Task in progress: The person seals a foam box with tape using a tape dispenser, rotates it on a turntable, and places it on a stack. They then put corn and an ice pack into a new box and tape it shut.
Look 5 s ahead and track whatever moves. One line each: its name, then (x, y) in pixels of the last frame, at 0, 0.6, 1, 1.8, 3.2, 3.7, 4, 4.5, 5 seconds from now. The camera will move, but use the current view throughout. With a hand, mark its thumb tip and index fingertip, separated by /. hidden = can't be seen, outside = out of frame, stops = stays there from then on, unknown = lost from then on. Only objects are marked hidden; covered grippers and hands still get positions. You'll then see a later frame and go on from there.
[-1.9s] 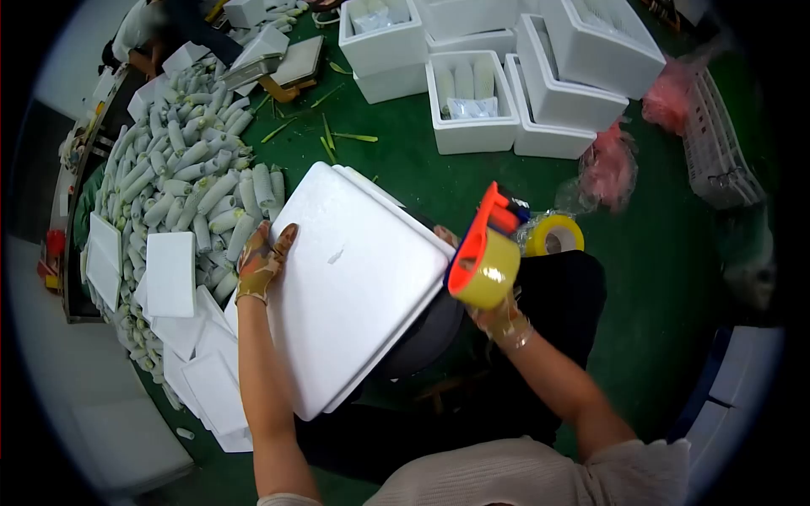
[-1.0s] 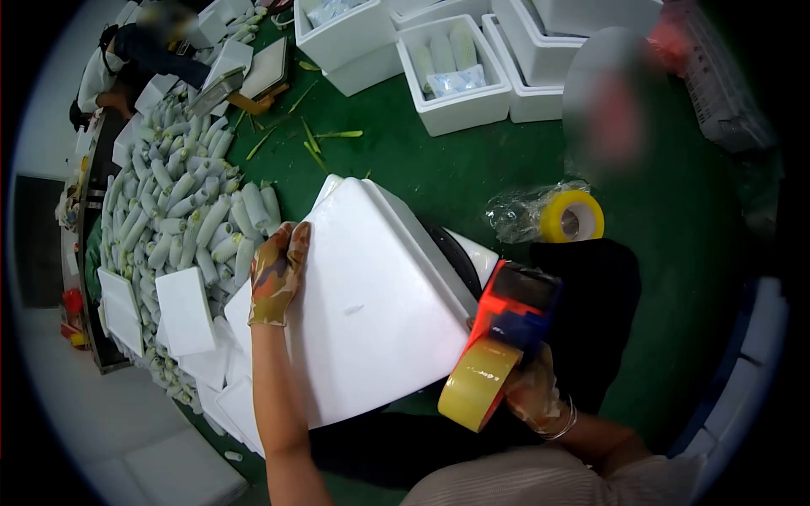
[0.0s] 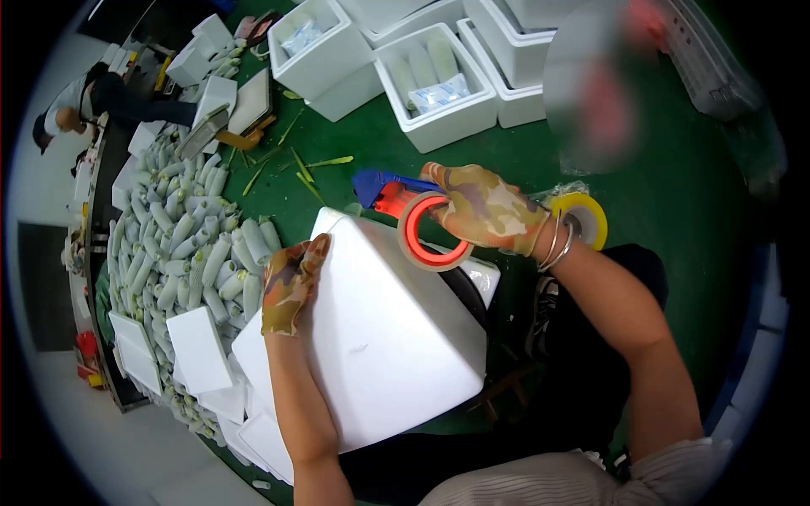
white lidded foam box: (380, 326) (371, 341) (366, 346) (367, 383) (381, 352) (375, 350) (346, 383) (336, 389) (252, 342)
red and blue tape dispenser: (402, 209) (357, 212) (517, 338) (381, 258) (595, 368) (492, 473) (398, 286) (418, 277) (349, 180)
thin yellowish tape roll: (435, 231) (394, 221) (547, 367) (419, 249) (632, 379) (539, 466) (449, 285) (457, 305) (377, 191)
round black turntable: (466, 291) (453, 348) (453, 365) hidden (439, 293) (441, 291) (432, 308) (415, 339) (395, 373)
left hand: (323, 239)/(314, 251) (285, 244)/(282, 254) (274, 249)/(272, 260) (468, 436)/(432, 393) (238, 262)/(240, 277) (259, 235)/(261, 253) (295, 441)/(267, 428) (352, 457)/(361, 446) (176, 366)/(123, 338)
right hand: (439, 199)/(429, 170) (403, 198)/(372, 180) (559, 353)/(523, 321) (381, 236)/(358, 237) (626, 348)/(607, 339) (519, 446)/(494, 447) (432, 258)/(381, 245) (453, 273)/(413, 252) (356, 185)/(346, 173)

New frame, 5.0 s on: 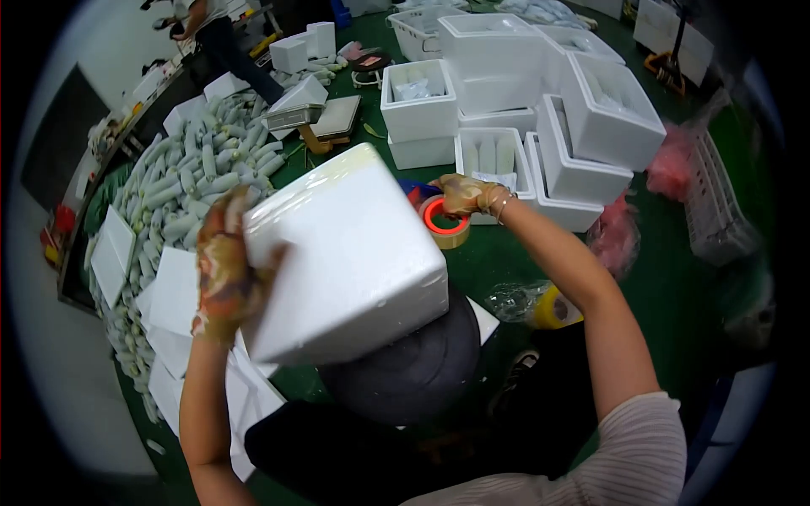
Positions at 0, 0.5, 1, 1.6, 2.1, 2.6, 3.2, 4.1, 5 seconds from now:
white lidded foam box: (348, 259) (329, 309) (344, 370) (426, 430) (437, 342) (420, 322) (409, 307) (358, 318) (373, 321)
red and blue tape dispenser: (430, 205) (451, 249) (496, 313) (567, 375) (590, 368) (562, 441) (546, 434) (446, 201) (471, 279)
thin yellowish tape roll: (445, 221) (481, 260) (526, 320) (589, 388) (607, 384) (582, 457) (577, 449) (463, 239) (496, 286)
round black turntable: (402, 354) (402, 354) (435, 331) (464, 340) (425, 375) (393, 400) (393, 400) hidden (450, 365)
left hand: (278, 238)/(243, 188) (379, 235)/(373, 205) (244, 284)/(236, 271) (482, 475)/(526, 425) (515, 258)/(492, 217) (469, 201)/(451, 186) (414, 195)/(395, 158) (243, 276)/(275, 278) (472, 335)/(481, 302)
right hand: (436, 210)/(429, 200) (477, 243)/(450, 226) (521, 298)/(493, 283) (594, 364)/(583, 351) (617, 358)/(608, 349) (577, 435)/(583, 425) (570, 426)/(574, 404) (484, 212)/(473, 175) (495, 267)/(464, 257)

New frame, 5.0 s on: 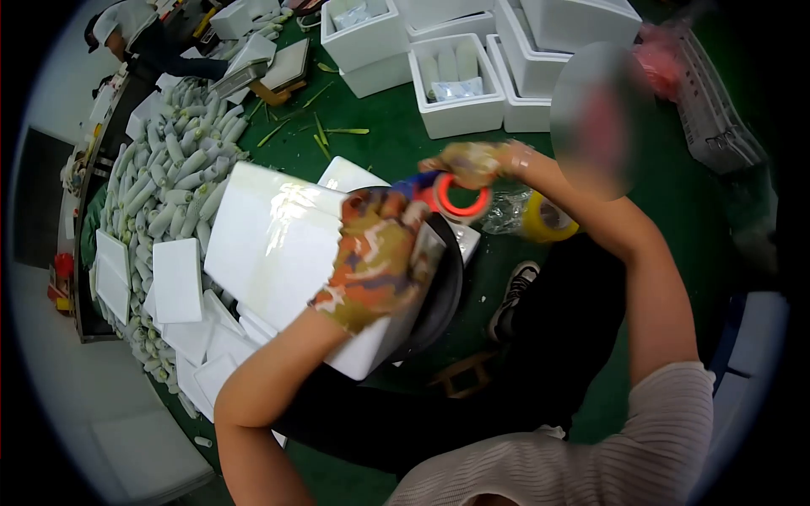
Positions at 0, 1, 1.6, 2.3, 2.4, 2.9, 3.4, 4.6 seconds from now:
white lidded foam box: (310, 259) (362, 298) (352, 303) (367, 323) (368, 324) (360, 294) (365, 293) (360, 286)
red and blue tape dispenser: (433, 192) (431, 189) (497, 267) (513, 382) (504, 381) (512, 382) (468, 295) (630, 301)
thin yellowish tape roll: (462, 196) (460, 199) (519, 285) (530, 400) (529, 397) (532, 403) (495, 303) (618, 329)
round black turntable: (428, 291) (423, 267) (428, 271) (425, 261) stops
left hand: (420, 256)/(423, 216) (326, 223)/(334, 196) (417, 387)/(412, 382) (415, 343)/(405, 351) (412, 340)/(405, 348) (434, 332)/(440, 323) (444, 361)/(445, 353) (420, 324)/(415, 279)
right hand: (457, 175)/(421, 171) (450, 173)/(441, 167) (520, 258)/(517, 252) (535, 379)/(528, 363) (523, 371)/(527, 368) (544, 384)/(528, 359) (492, 278)/(478, 267) (649, 312)/(650, 293)

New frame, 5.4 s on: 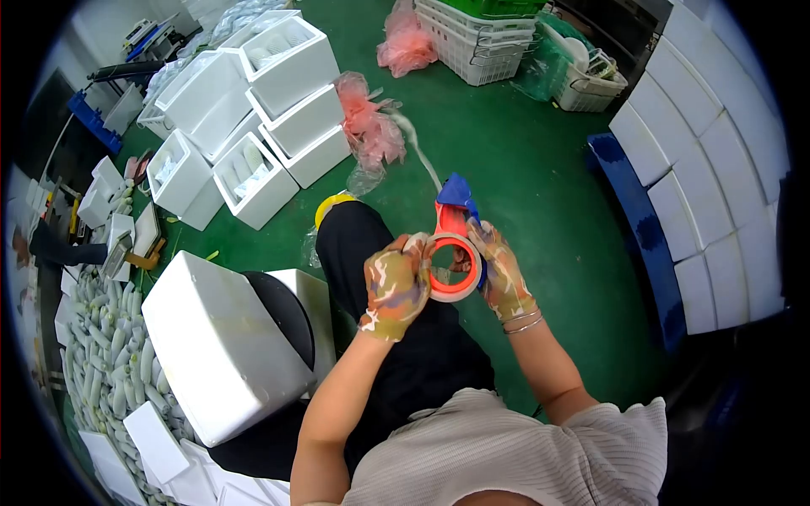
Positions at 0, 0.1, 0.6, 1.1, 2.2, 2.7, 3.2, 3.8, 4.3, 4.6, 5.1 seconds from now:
red and blue tape dispenser: (453, 225) (464, 224) (473, 246) (433, 170) (329, 215) (343, 214) (386, 201) (177, 335) stops
thin yellowish tape roll: (451, 267) (442, 264) (367, 59) (340, 68) hidden hidden hidden hidden hidden hidden hidden
full yellow tape roll: (335, 206) (335, 206) (335, 206) (319, 206) (315, 291) (310, 296) (281, 319) (272, 384) (346, 387) (360, 378) (332, 330)
full yellow tape roll: hidden hidden hidden (335, 192) (343, 270) (343, 283) (314, 305) (305, 366) (394, 364) (419, 359) (363, 312)
left hand: (417, 251)/(425, 241) (407, 248)/(410, 240) (336, 78)/(328, 78) (310, 202)/(305, 193) (288, 260)/(301, 252) (298, 268)/(306, 256) (291, 306)/(298, 297) (282, 346)/(271, 330) (336, 363)/(327, 346) (349, 355)/(347, 348) (330, 330)/(308, 315)
right hand: (472, 230)/(468, 228) (479, 221)/(465, 215) (477, 236)/(474, 246) (430, 169)/(434, 173) (323, 260)/(330, 215) (337, 254)/(342, 213) (392, 211)/(391, 188) (164, 309)/(147, 271) (352, 348)/(348, 335) (384, 330)/(377, 318) (341, 317)/(349, 310)

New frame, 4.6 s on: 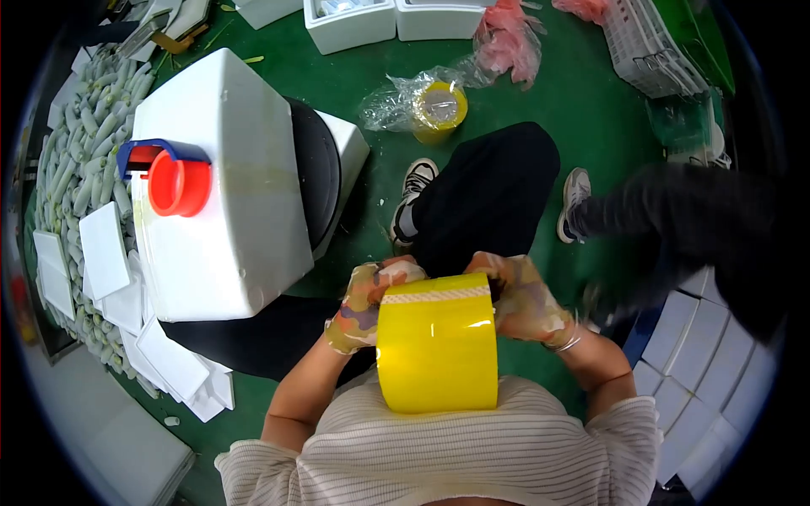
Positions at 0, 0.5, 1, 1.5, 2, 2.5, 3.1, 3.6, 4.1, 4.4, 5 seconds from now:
red and blue tape dispenser: (167, 175) (167, 175) (167, 175) (167, 175) (167, 175) (167, 175) (167, 175) (167, 175) (163, 167) (133, 197) (234, 258)
full yellow tape roll: (408, 345) (407, 277) (414, 272) (436, 288) (442, 280) (371, 297) (440, 77) (426, 99) stops
full yellow tape roll: (467, 342) (443, 256) (455, 268) (477, 282) (477, 280) (508, 300) (508, 189) (399, 162) (119, 327) (150, 362) (222, 400)
left hand: (400, 304)/(398, 288) (389, 255)/(374, 228) (423, 283)/(405, 264) (459, 329)/(450, 290) (453, 280)/(448, 274) (343, 289)/(358, 288) (407, 57)/(433, 68) (364, 233)/(316, 185) (120, 368)/(101, 309) (175, 389)/(123, 332) (257, 400)/(162, 384)
right hand: (467, 308)/(469, 292) (436, 274)/(436, 256) (444, 290)/(454, 281) (481, 280)/(458, 267) (460, 282)/(457, 272) (554, 284)/(526, 274) (537, 187)/(528, 181) (458, 124)/(427, 112) (135, 154)/(166, 120) (128, 195)/(132, 169) (268, 330)/(231, 265)

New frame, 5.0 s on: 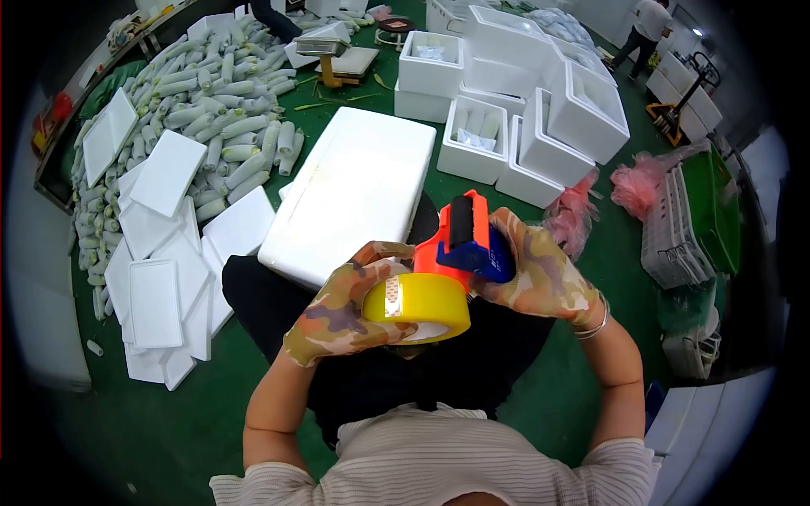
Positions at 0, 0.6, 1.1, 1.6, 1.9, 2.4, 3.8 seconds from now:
red and blue tape dispenser: (461, 243) (452, 269) (465, 344) (468, 357) (467, 351) (464, 355) (448, 345)
full yellow tape roll: (418, 309) (423, 321) (418, 357) (436, 325) (445, 313) hidden hidden
left hand: (411, 335)/(414, 262) (418, 349)/(417, 290) (431, 373)/(412, 334) (426, 355)/(418, 298) (442, 346)/(437, 326) (417, 354)/(432, 341) (447, 295)/(440, 296)
right hand: (478, 281)/(483, 240) (457, 338)/(450, 250) (447, 388)/(452, 335) (459, 364)/(477, 331) (465, 360)/(483, 327) (464, 371)/(473, 341) (481, 370)/(470, 325)

